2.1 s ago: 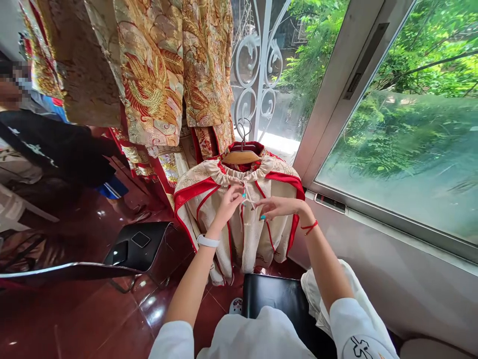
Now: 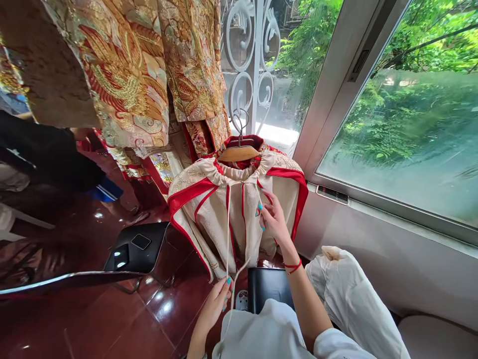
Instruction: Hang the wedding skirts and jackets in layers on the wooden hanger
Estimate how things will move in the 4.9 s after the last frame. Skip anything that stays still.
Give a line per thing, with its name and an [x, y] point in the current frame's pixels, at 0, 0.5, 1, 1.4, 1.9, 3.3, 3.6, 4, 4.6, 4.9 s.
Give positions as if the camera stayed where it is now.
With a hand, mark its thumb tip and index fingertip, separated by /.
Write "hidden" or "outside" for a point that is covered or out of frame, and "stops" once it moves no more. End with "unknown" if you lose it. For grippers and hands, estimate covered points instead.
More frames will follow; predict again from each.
left hand: [233, 282]/[233, 293] [264, 283]/[269, 289] [247, 238]/[241, 230] [239, 227]/[238, 232] [189, 265]/[188, 267] [245, 193]/[249, 180] [223, 193]/[222, 184] [123, 249]/[114, 246] [199, 240]/[199, 240] [243, 200]/[237, 189]
right hand: [260, 207]/[255, 196] [245, 224]/[231, 223] [241, 225]/[240, 225] [245, 221]/[238, 220] [260, 213]/[250, 216] [270, 218]/[258, 220] [274, 217]/[263, 219] [307, 201]/[300, 209] [299, 187]/[302, 191] [310, 194]/[314, 194]

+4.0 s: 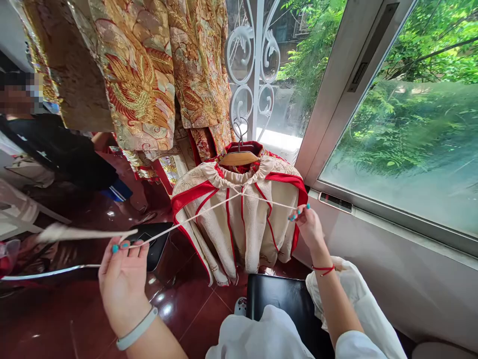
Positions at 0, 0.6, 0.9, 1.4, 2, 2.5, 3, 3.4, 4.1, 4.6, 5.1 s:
left hand: [127, 242]/[119, 239] [198, 239]/[198, 240] [241, 203]/[237, 192] [236, 192]/[233, 200] [230, 191]/[234, 181] [235, 183]/[245, 175] [226, 181]/[234, 181] [227, 181]/[227, 183] [225, 191]/[224, 192] [200, 178]/[199, 167] [195, 171]/[192, 179]
right hand: [303, 206]/[297, 214] [297, 193]/[301, 196] [309, 200]/[313, 200] [246, 187]/[245, 192] [259, 183]/[255, 185] [234, 180]/[237, 185] [257, 174]/[253, 179] [256, 171]/[258, 177] [274, 179]/[278, 183] [285, 173]/[289, 161] [289, 164]/[288, 166]

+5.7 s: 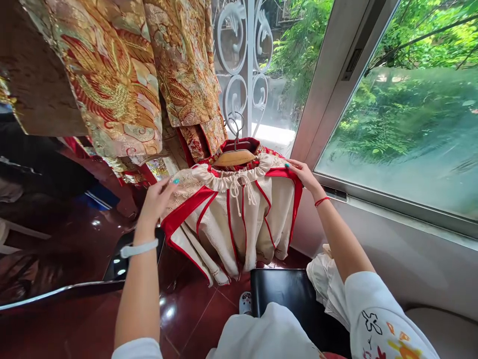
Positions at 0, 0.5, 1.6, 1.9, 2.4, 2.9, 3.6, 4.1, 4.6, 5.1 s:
cream jacket with gold embroidery: [326, 283] [326, 283] [326, 283] [326, 283] [326, 283] [326, 283] [351, 297] [372, 297] [281, 316] [267, 332]
left hand: [181, 179]/[179, 181] [190, 184]/[182, 183] [178, 198]/[166, 185] [188, 210]/[164, 190] [177, 212]/[162, 194] [169, 241]/[165, 229] [228, 327]/[229, 323] [254, 301]/[254, 291] [251, 286]/[255, 274] [244, 303]/[245, 301]
right hand: [286, 165]/[281, 162] [283, 169]/[279, 160] [288, 166]/[281, 165] [285, 177]/[283, 162] [289, 180]/[284, 164] [298, 193]/[295, 187] [383, 298]/[375, 303] [398, 297]/[388, 304] [318, 357]/outside outside

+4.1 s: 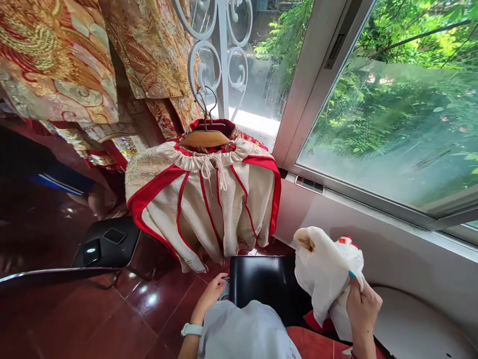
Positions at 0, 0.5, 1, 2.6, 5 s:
cream jacket with gold embroidery: [329, 277] [245, 297] [230, 312] [246, 281] [135, 139]
left hand: [227, 285]/[229, 277] [222, 271]/[229, 260] [213, 286]/[216, 285] [219, 280]/[215, 284] [157, 142]/[154, 147]
right hand: [350, 277]/[342, 283] [266, 329]/[263, 333] outside [273, 271]/[269, 273] [253, 162]/[243, 155]

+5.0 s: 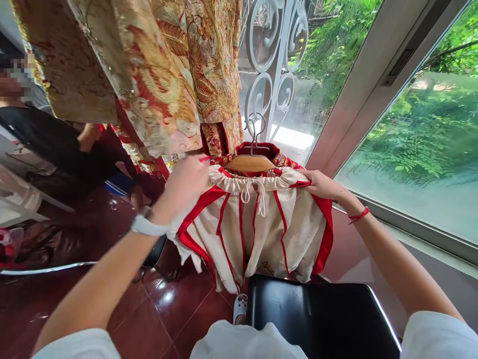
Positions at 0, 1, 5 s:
cream jacket with gold embroidery: [209, 177] [201, 202] hidden
left hand: [206, 163]/[201, 166] [221, 200]/[214, 188] unknown

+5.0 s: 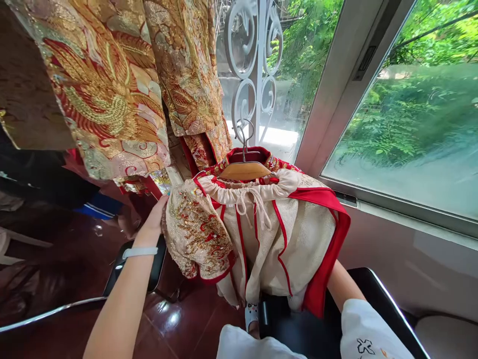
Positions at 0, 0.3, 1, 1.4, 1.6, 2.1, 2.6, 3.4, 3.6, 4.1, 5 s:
cream skirt with red trim and drawstring: [260, 239] [260, 239] [260, 239] [260, 239] [264, 262] [256, 252] [248, 243] stops
cream jacket with gold embroidery: hidden [198, 208] [205, 207] [216, 185] [211, 200] [208, 203] [214, 200] [237, 158] [239, 158] [238, 195] [242, 203]

